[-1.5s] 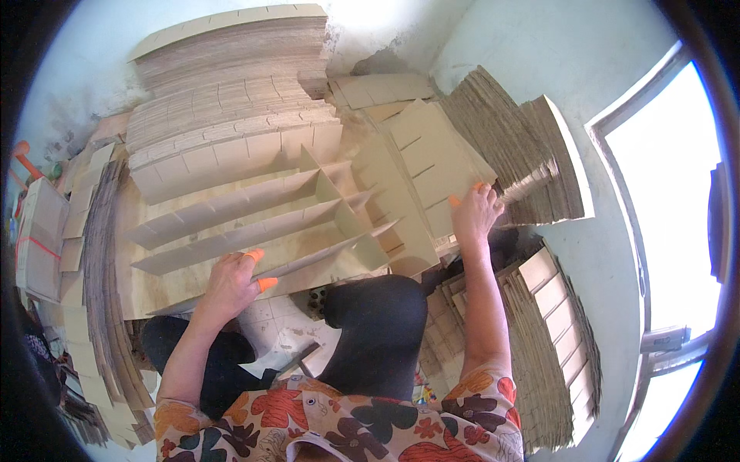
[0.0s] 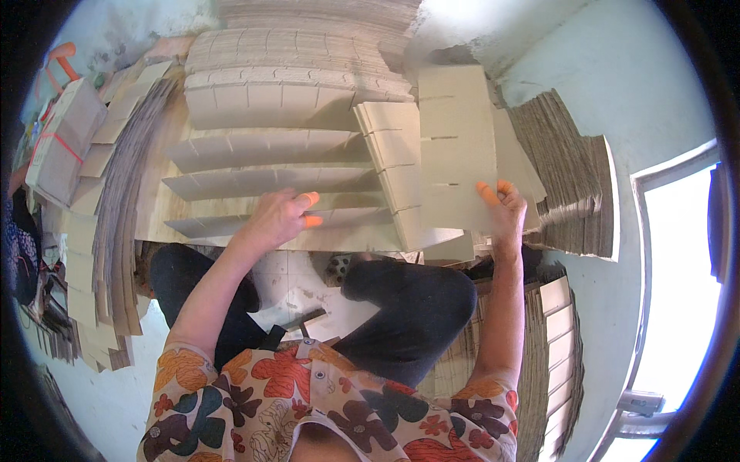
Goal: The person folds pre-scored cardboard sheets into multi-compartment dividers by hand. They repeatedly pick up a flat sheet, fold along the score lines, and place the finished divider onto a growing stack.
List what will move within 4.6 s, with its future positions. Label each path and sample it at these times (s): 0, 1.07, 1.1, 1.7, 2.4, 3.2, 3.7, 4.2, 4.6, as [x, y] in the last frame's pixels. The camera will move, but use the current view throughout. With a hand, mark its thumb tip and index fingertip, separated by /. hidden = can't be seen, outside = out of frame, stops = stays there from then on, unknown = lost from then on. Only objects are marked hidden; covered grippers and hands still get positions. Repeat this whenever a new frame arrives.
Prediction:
cardboard divider grid: [283, 182] [275, 179] [275, 179] [276, 184] [276, 185] [268, 185] [270, 182] [270, 178] [272, 187]
short slotted cardboard sheet: [457, 148] [359, 162] [359, 164] [359, 181] [322, 177] stops
short slotted cardboard sheet: hidden hidden hidden [416, 169] [420, 170] [353, 161] [343, 159] [325, 166] [321, 177]
left hand: [317, 219]/[315, 199] [340, 209]/[341, 208] [340, 209]/[341, 208] [343, 211]/[342, 208] [326, 216]/[320, 199] [303, 217]/[301, 216] stops
right hand: [477, 188]/[482, 179] [399, 199]/[399, 176] [400, 199]/[401, 177] [381, 216]/[387, 203] [457, 180]/[458, 183] [381, 176]/[386, 144] [364, 173]/[367, 144] [345, 191]/[347, 174] [343, 203]/[346, 190]

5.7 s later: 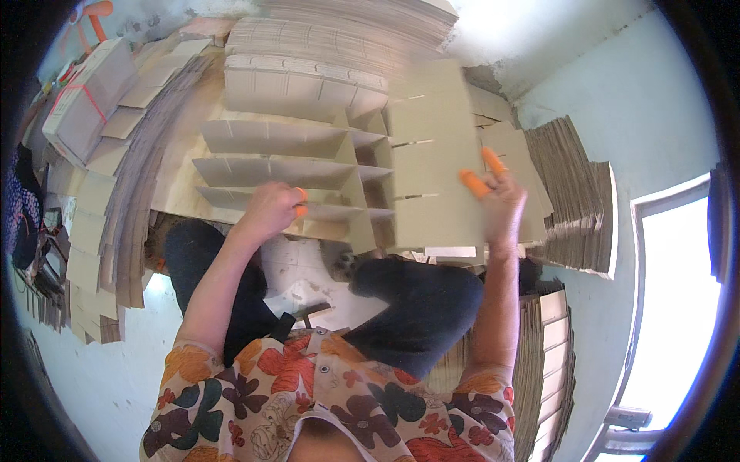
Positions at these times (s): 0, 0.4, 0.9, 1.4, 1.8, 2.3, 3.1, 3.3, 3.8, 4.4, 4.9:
cardboard divider grid: [303, 173] [293, 173] [293, 169] [301, 171] [303, 171] [302, 173] [270, 165] [267, 160] [298, 157] [299, 171] [304, 172]
short slotted cardboard sheet: [437, 156] [339, 152] [316, 165] [309, 167] stops
short slotted cardboard sheet: hidden [437, 184] [437, 184] [437, 184] [445, 188] [487, 167] [261, 150] [259, 152] [265, 161] stops
left hand: [304, 211]/[303, 197] [305, 209]/[299, 205] [304, 203]/[302, 202] [307, 203]/[300, 201] [304, 201]/[299, 196] [290, 203]/[288, 184] [265, 200]/[263, 196] [265, 198]/[262, 197] [263, 194]/[261, 196] [263, 198]/[266, 184] [260, 202]/[274, 184]
right hand: [468, 170]/[477, 157] [363, 167]/[370, 140] [328, 173]/[330, 158] [409, 164]/[430, 150] [458, 203]/[468, 206] [509, 182]/[510, 183] [302, 145]/[311, 142] [295, 145]/[304, 141] [279, 159]/[284, 153] [381, 166]/[391, 152] [456, 200]/[469, 206]

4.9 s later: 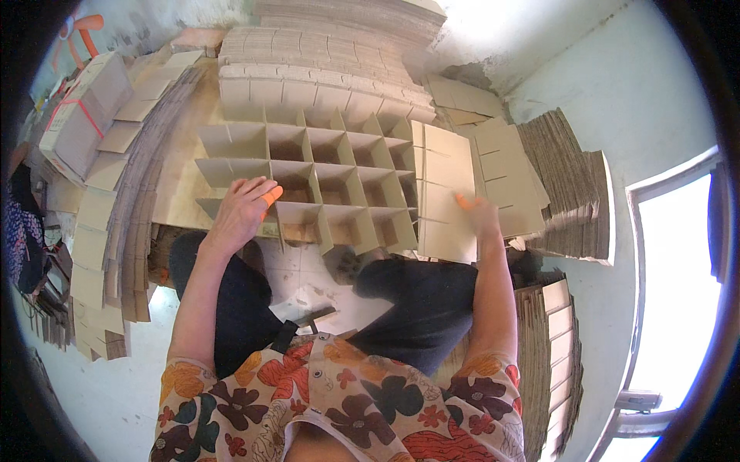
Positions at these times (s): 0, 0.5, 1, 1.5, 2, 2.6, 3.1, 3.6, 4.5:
cardboard divider grid: [306, 177] [305, 178] [237, 171] [346, 163] [344, 162] [293, 176] [301, 177] [313, 176] [304, 184]
bunch of short slotted cardboard sheets: [443, 191] [443, 191] [443, 191] [443, 191] [443, 191] [443, 191] [443, 191] [443, 191] [410, 220]
short slotted cardboard sheet: [449, 191] [489, 169] [252, 158] [230, 157] [228, 161] [233, 183] [229, 181] hidden hidden
left hand: [265, 209]/[278, 190] [249, 210]/[246, 179] [239, 208]/[235, 200] [237, 204]/[233, 200] [239, 204]/[236, 197] [237, 204]/[232, 202] [233, 209]/[228, 196] [244, 195]/[260, 149] [271, 172]/[271, 171]
right hand: [457, 198]/[469, 203] [512, 178]/[513, 179] [281, 135]/[295, 103] [251, 130]/[260, 101] [250, 126]/[253, 116] [238, 161]/[242, 158] [229, 163]/[243, 155] [351, 151]/[371, 150] [426, 212]/[430, 201]

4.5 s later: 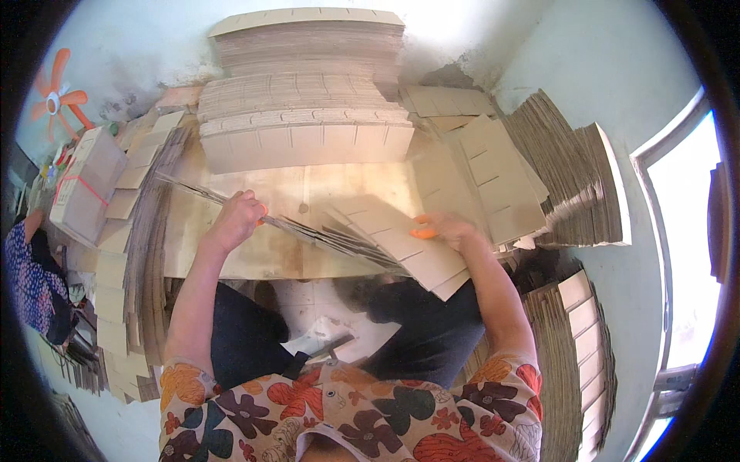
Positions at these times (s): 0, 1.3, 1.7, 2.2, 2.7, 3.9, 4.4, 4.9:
cardboard divider grid: [289, 228] [158, 213] hidden hidden hidden hidden hidden hidden
bunch of short slotted cardboard sheets: [399, 243] [444, 200] hidden hidden hidden hidden hidden hidden
short slotted cardboard sheet: hidden [481, 161] [443, 172] [465, 152] [411, 133] [418, 131] [412, 128] [401, 132]
long slotted cardboard strip: [306, 147] [306, 147] [306, 147] [303, 149] [302, 164] [343, 215] [352, 208] [348, 217]
long slotted cardboard strip: hidden hidden hidden hidden [307, 138] [307, 138] [306, 141] [306, 156]
left hand: [256, 222]/[256, 221] [174, 214]/[161, 203] [340, 151]/[336, 128] [359, 133]/[360, 126] [362, 159]/[364, 158] [378, 160]/[371, 146] [356, 135]/[361, 130] [363, 150]/[367, 147]
right hand: [413, 233]/[419, 219] [482, 166]/[489, 161] [460, 176]/[468, 184] [477, 166]/[488, 158] [425, 145]/[437, 137] [418, 196]/[435, 164] [416, 198]/[432, 165] [414, 204]/[423, 170]

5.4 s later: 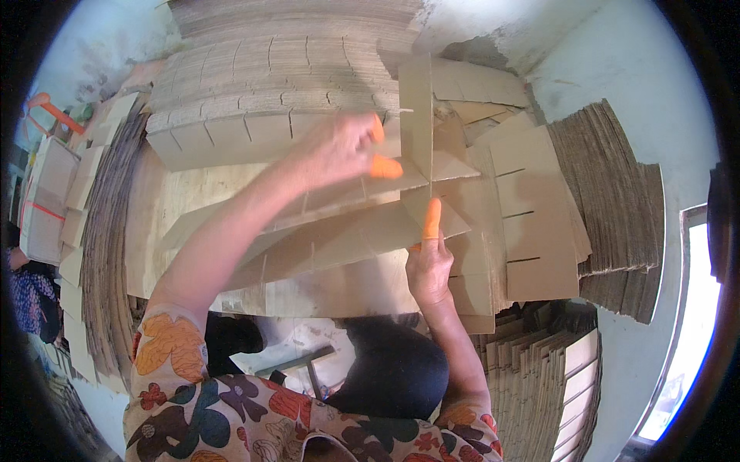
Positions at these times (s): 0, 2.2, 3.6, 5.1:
short slotted cardboard sheet: [417, 150] [368, 245] [394, 311] [333, 339]
long slotted cardboard strip: [324, 248] [321, 300] [297, 308] [282, 286]
long slotted cardboard strip: [268, 136] [262, 187] [277, 198] [259, 194]
left hand: [381, 164]/[366, 139] [342, 162]/[342, 162] [255, 207]/[259, 185] [290, 299]/[288, 272]
right hand: [417, 242]/[435, 205] [436, 285]/[437, 235] [429, 271]/[436, 247] [471, 224]/[494, 210]

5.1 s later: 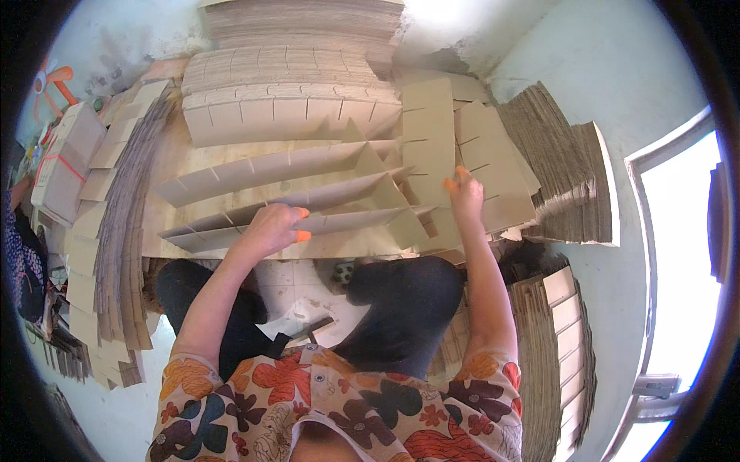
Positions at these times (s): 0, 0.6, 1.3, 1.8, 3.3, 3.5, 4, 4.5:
long slotted cardboard strip: [298, 229] [295, 226] [281, 230] [285, 232] [286, 234] [284, 235] [288, 230] [285, 238]
short slotted cardboard sheet: [428, 144] [430, 162] [367, 153] [350, 183] hidden hidden [320, 143] [320, 143]
short slotted cardboard sheet: hidden hidden hidden hidden [333, 165] [326, 168] [317, 178] [305, 192]
left hand: [306, 236]/[304, 215] [304, 226]/[293, 224] [304, 227]/[297, 223] [305, 223]/[294, 224] [291, 228]/[287, 226] [292, 228]/[286, 229] [292, 225]/[288, 221] [293, 231]/[288, 217]
right hand: [443, 182]/[459, 170] [441, 183]/[462, 161] [411, 204]/[420, 162] [384, 219]/[380, 182] [371, 187]/[371, 145] [355, 191]/[356, 152] [339, 190]/[331, 161] [416, 177]/[423, 173]

